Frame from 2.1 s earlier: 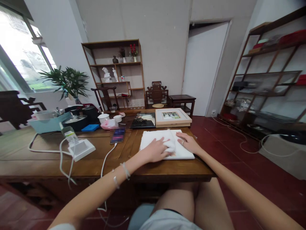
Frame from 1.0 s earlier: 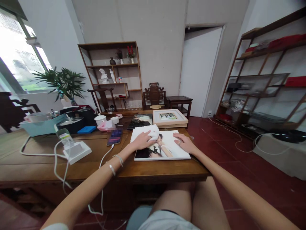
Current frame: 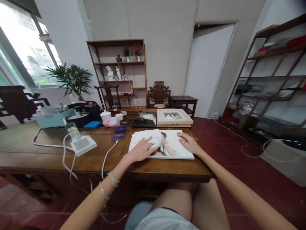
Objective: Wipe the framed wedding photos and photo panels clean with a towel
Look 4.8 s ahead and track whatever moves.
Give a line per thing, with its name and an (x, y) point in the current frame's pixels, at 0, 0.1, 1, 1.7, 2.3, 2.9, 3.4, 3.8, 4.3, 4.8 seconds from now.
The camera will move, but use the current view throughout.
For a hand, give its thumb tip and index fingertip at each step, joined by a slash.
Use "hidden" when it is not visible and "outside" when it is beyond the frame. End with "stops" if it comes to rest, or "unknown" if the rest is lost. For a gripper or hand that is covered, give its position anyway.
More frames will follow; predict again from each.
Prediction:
white towel: (146, 140) (148, 135) (152, 137) (150, 145) (124, 142) (124, 142) (122, 140) (124, 140) (143, 141) (141, 149)
white wedding photo panel with gold stand: (167, 144) (167, 144) (167, 144) (167, 144) (166, 144) (167, 145) (168, 139) (177, 125) (176, 139) (170, 142)
left hand: (158, 148)/(156, 150) (159, 142)/(157, 144) (163, 146)/(163, 148) (157, 153)/(156, 159) (132, 143)/(127, 141) (131, 143)/(126, 141) (129, 143)/(125, 143) (130, 144)/(127, 148) (143, 156)/(151, 148) (148, 161)/(155, 156)
right hand: (180, 140)/(176, 136) (180, 140)/(176, 136) (180, 139)/(176, 136) (179, 138)/(177, 135) (149, 161)/(151, 142) (153, 155)/(148, 146) (162, 148)/(151, 138) (186, 117)/(188, 114) (184, 139)/(188, 137) (179, 143)/(182, 139)

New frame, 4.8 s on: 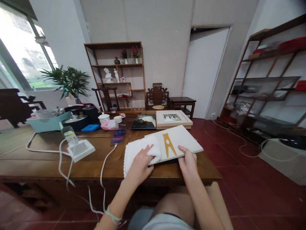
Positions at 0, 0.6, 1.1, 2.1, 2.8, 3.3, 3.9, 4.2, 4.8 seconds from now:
white towel: (141, 153) (137, 151) (136, 152) (145, 134) (144, 156) (145, 138) (144, 153) (145, 138) (145, 150)
white wedding photo panel with gold stand: (171, 144) (165, 147) stops
left hand: (149, 166)/(156, 160) (144, 165)/(150, 163) (142, 164)/(148, 164) (146, 142)/(155, 138) (157, 168)/(158, 168) (151, 148)/(153, 148) (151, 169)/(154, 167) (155, 147)/(154, 147) (154, 161)/(155, 160)
right hand: (179, 145)/(182, 141) (183, 152)/(187, 156) (180, 153)/(191, 158) (173, 145)/(171, 138) (176, 142)/(172, 137) stops

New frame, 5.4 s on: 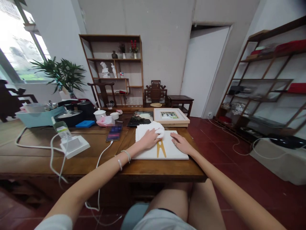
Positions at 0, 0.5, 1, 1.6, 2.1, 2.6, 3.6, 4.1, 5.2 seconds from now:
white towel: (150, 132) (156, 146) (157, 133) (159, 139) (168, 143) (161, 142) (145, 131) (145, 137) (142, 141)
left hand: (161, 138)/(161, 138) (164, 162)/(164, 160) (168, 140)/(167, 139) (169, 149)/(169, 148) (178, 157)/(179, 154) (168, 151)/(173, 151) (150, 139)/(155, 141) (153, 146)/(155, 146) (155, 154)/(151, 155)
right hand: (173, 139)/(169, 135) (173, 140)/(169, 135) (174, 140)/(167, 134) (174, 139)/(169, 135) (180, 130)/(174, 129) (175, 137)/(170, 135) stops

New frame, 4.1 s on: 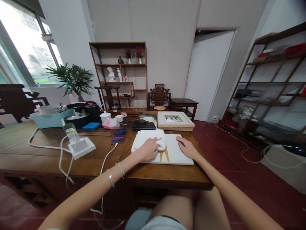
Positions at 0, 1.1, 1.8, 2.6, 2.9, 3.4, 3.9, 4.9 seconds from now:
white towel: (149, 141) (146, 144) (146, 135) (144, 145) (145, 134) (138, 154) (143, 134) (146, 136)
left hand: (157, 150)/(159, 150) (159, 158)/(155, 159) (159, 144)/(155, 144) (155, 158)/(152, 156) (154, 142)/(154, 140) (143, 167)/(144, 170) (152, 138)/(149, 140) (156, 143)/(155, 142)

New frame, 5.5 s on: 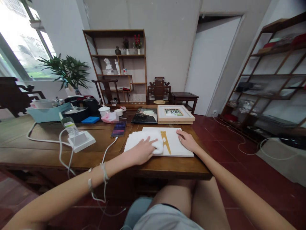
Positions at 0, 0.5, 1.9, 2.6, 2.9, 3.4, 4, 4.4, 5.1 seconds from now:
white towel: (144, 142) (159, 130) (166, 149) (172, 153) (158, 141) (147, 130) (145, 142) (147, 128) (143, 143)
left hand: (152, 153)/(154, 153) (171, 136)/(169, 136) (176, 161)/(175, 159) (180, 168)/(181, 167) (158, 150)/(166, 154) (155, 138)/(157, 138) (153, 154)/(155, 154) (159, 136)/(158, 135) (155, 155)/(153, 156)

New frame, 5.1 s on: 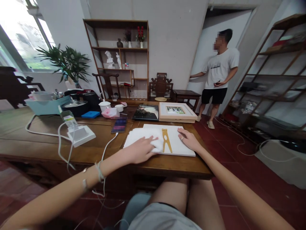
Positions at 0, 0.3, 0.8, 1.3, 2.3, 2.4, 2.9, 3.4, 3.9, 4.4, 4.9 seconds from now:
white towel: (143, 140) (145, 126) (142, 146) (146, 127) (155, 126) (159, 129) (163, 141) (163, 129) (165, 138) (173, 139) (158, 146)
left hand: (156, 153)/(154, 153) (157, 135)/(155, 134) (152, 161)/(152, 161) (157, 136)/(155, 136) (169, 130)/(165, 131) (172, 136)/(170, 136) (176, 154)/(174, 152) (174, 139)/(173, 138) (177, 149)/(175, 147) (184, 152)/(184, 149) (159, 153)/(165, 157)
right hand: (179, 136)/(175, 130) (179, 135)/(176, 130) (179, 135)/(176, 130) (179, 135)/(176, 130) (179, 135)/(176, 130) (179, 135)/(175, 130) (180, 136)/(175, 130) (180, 136)/(175, 129) (181, 134)/(177, 128) (187, 126)/(182, 123) (178, 135)/(175, 130)

